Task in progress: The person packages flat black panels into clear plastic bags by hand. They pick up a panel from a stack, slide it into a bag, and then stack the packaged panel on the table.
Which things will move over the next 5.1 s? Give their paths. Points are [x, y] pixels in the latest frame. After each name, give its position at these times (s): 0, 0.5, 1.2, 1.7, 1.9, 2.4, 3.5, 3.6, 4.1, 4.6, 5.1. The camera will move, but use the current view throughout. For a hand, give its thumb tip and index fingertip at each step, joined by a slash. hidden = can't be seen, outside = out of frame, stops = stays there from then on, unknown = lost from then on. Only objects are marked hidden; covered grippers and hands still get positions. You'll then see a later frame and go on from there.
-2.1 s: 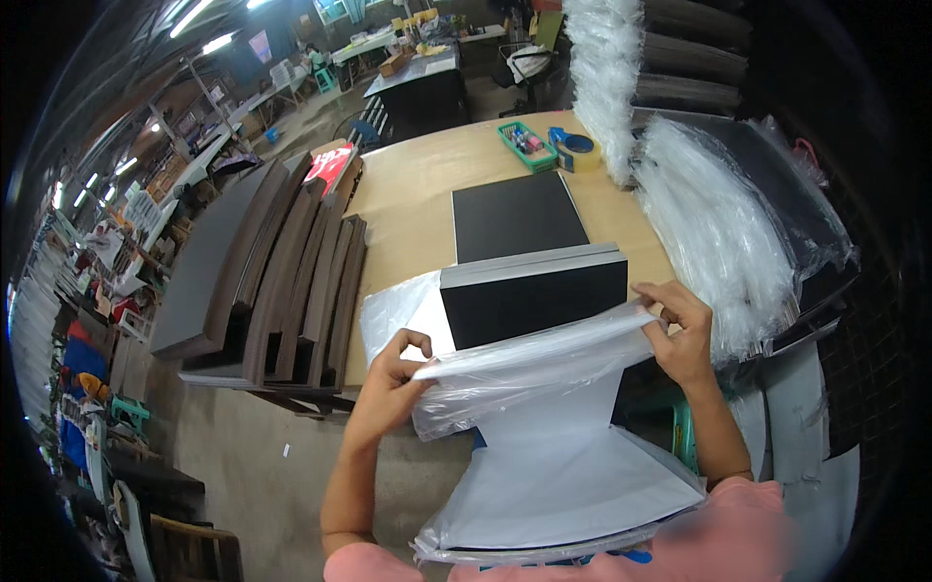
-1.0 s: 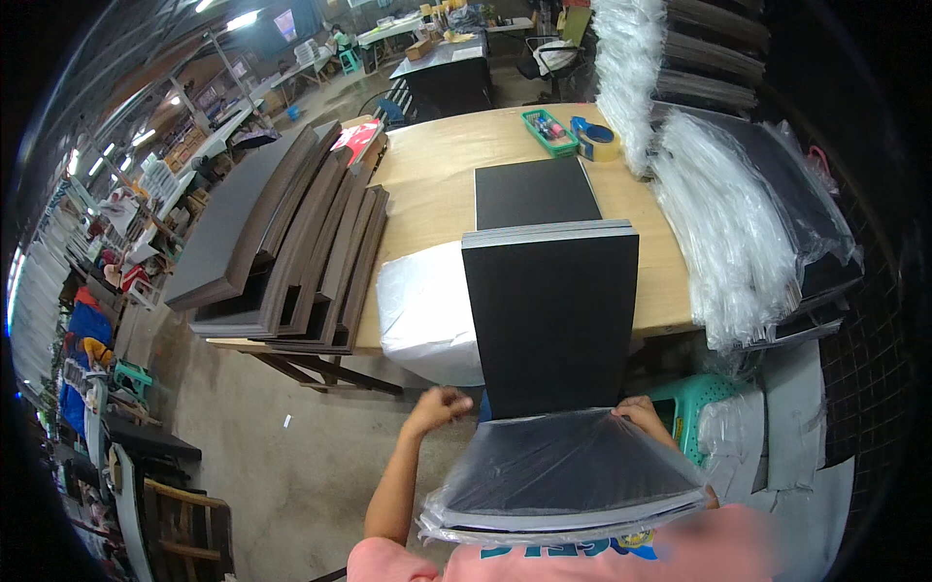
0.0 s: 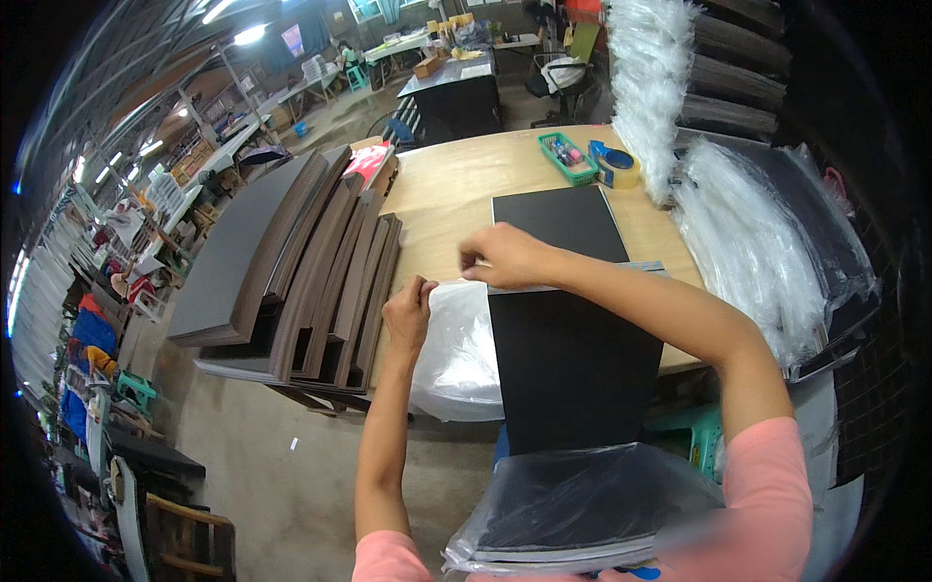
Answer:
black and white panel: [571, 370] [571, 370] [571, 370] [571, 370] [571, 370] [582, 382] [581, 499] stops
clear plastic bag: [456, 346] [457, 328] [450, 322] [561, 436] [550, 463] [605, 343] [582, 502] stops
left hand: [432, 284]/[424, 288] [432, 276]/[415, 251] [430, 291]/[442, 301] [464, 506]/[474, 494] [431, 454]/[447, 446] [489, 337]/[495, 298] [433, 414]/[434, 419] [379, 358]/[393, 359] [424, 271]/[415, 263] [415, 297]/[400, 285] [425, 293]/[412, 278]
right hand: [470, 275]/[471, 267] [446, 262]/[447, 254] [440, 252]/[436, 249] [620, 374]/[614, 400] [702, 456]/[677, 475] [681, 307]/[677, 286] [638, 447]/[637, 448] [637, 443]/[638, 441] [572, 365]/[572, 343] [442, 249]/[443, 241] [448, 254]/[444, 252]

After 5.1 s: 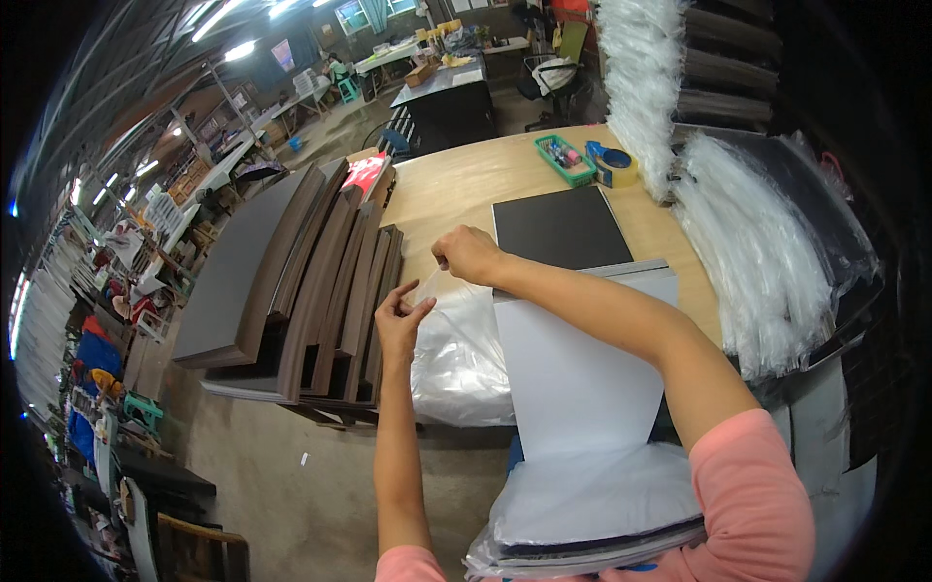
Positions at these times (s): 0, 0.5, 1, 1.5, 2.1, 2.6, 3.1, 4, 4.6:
black and white panel: [582, 372] [582, 372] [582, 372] [606, 398] [591, 465] [594, 485] stops
clear plastic bag: [459, 349] [438, 475] [559, 468] [593, 358] [589, 467] [594, 488] stops
clear plastic bag: hidden hidden hidden [457, 360] [457, 360] [457, 360] [462, 353] [461, 339] [463, 346]
left hand: [431, 303]/[417, 289] [421, 465]/[438, 456] [448, 454]/[463, 440] [492, 361]/[503, 332] [503, 458]/[505, 464] [475, 400]/[468, 375] [420, 286]/[420, 284] [446, 274]/[426, 245] [452, 267]/[438, 260]
right hand: [452, 263]/[448, 261] [571, 473]/[570, 477] [726, 460]/[700, 473] [698, 313]/[697, 299] [675, 452]/[672, 456] [646, 443]/[650, 438] [651, 415]/[648, 393] [461, 260]/[460, 253] [465, 242]/[461, 244]

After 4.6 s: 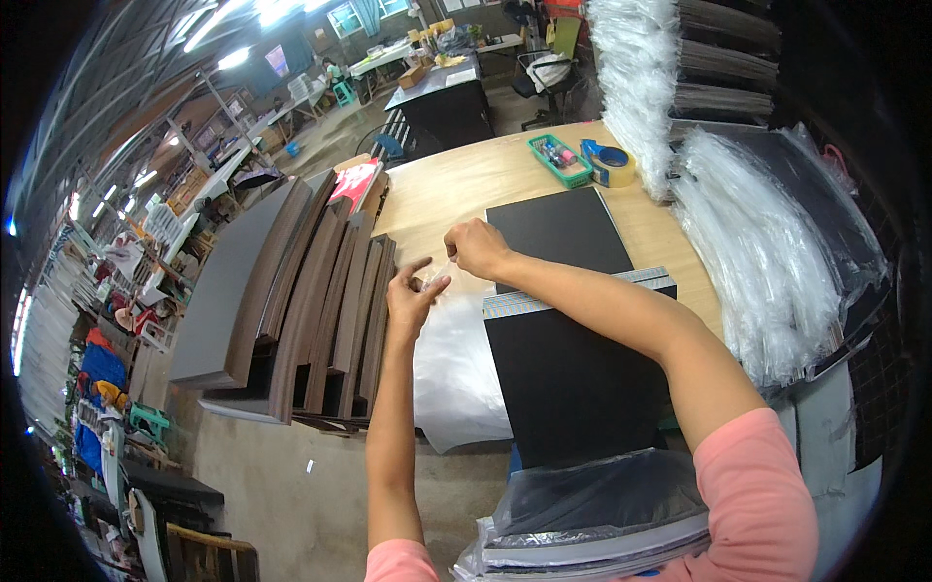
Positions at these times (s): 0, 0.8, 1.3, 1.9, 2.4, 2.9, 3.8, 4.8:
black and white panel: [580, 381] [580, 381] [580, 381] [601, 423] [611, 466] [603, 503] [608, 518] [608, 518]
clear plastic bag: [459, 361] [534, 527] [681, 530] [615, 387] [623, 470] [604, 508] [608, 521] [608, 521]
clear plastic bag: hidden hidden hidden [468, 422] [468, 422] [468, 422] [460, 377] [454, 460]
left hand: [447, 279]/[433, 271] [404, 471]/[438, 466] [516, 509]/[522, 505] [495, 363]/[481, 308] [495, 435]/[496, 446] [517, 473]/[521, 477] [449, 258]/[448, 262] [365, 489]/[395, 468]
right hand: [459, 252]/[455, 255] [608, 427]/[611, 465] [735, 383]/[704, 424] [686, 349]/[684, 335] [706, 397]/[697, 396] [670, 470]/[665, 471] [597, 345]/[601, 333] [609, 441]/[590, 440]

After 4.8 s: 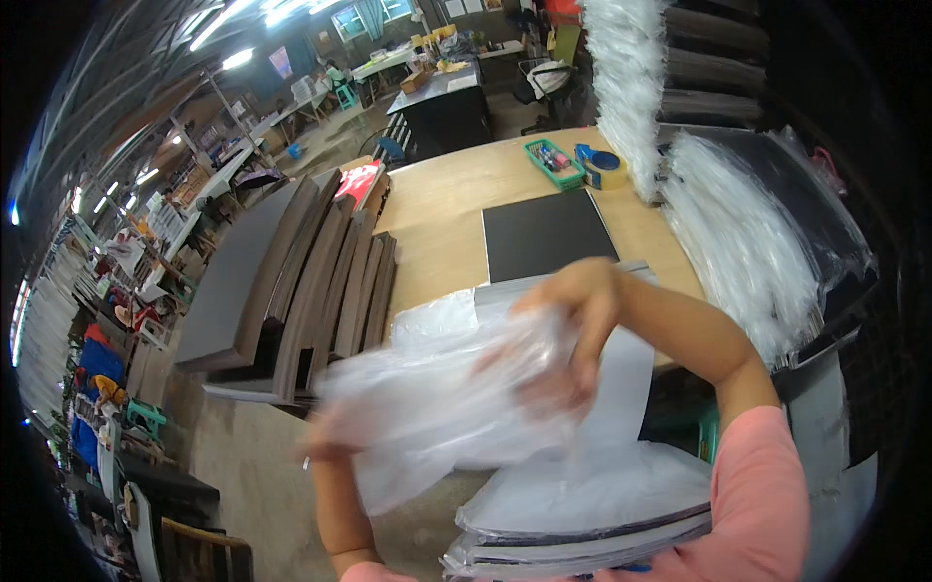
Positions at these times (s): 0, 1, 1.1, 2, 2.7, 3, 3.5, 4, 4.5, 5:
black and white panel: [604, 386] [592, 407] [592, 412] [583, 491] [609, 498] stops
clear plastic bag: [444, 400] [588, 374] [590, 381] [583, 494] [609, 501] stops
black and white panel: hidden [575, 368] [575, 368] [575, 368] [575, 368] [575, 368] [575, 368] [575, 368] [589, 412] [590, 461]
clear plastic bag: hidden [445, 334] [445, 334] [445, 334] [456, 353] [469, 350] [530, 455] [581, 371] [589, 394] [592, 458]
left hand: [363, 460]/[392, 443] [480, 384]/[490, 382] [480, 384]/[493, 387] [410, 328]/[382, 320] [435, 287]/[424, 283] [461, 325]/[471, 323] [477, 516]/[501, 484] [475, 365]/[466, 339] [486, 406]/[494, 410] [467, 462]/[479, 459]
right hand: [584, 396]/[568, 401] [679, 343]/[673, 343] [681, 355]/[673, 357] [642, 441]/[647, 437] [453, 260]/[449, 254] [444, 293]/[448, 293] [618, 411]/[628, 434] [661, 356]/[658, 358] [683, 367]/[676, 366] [692, 441]/[686, 443]

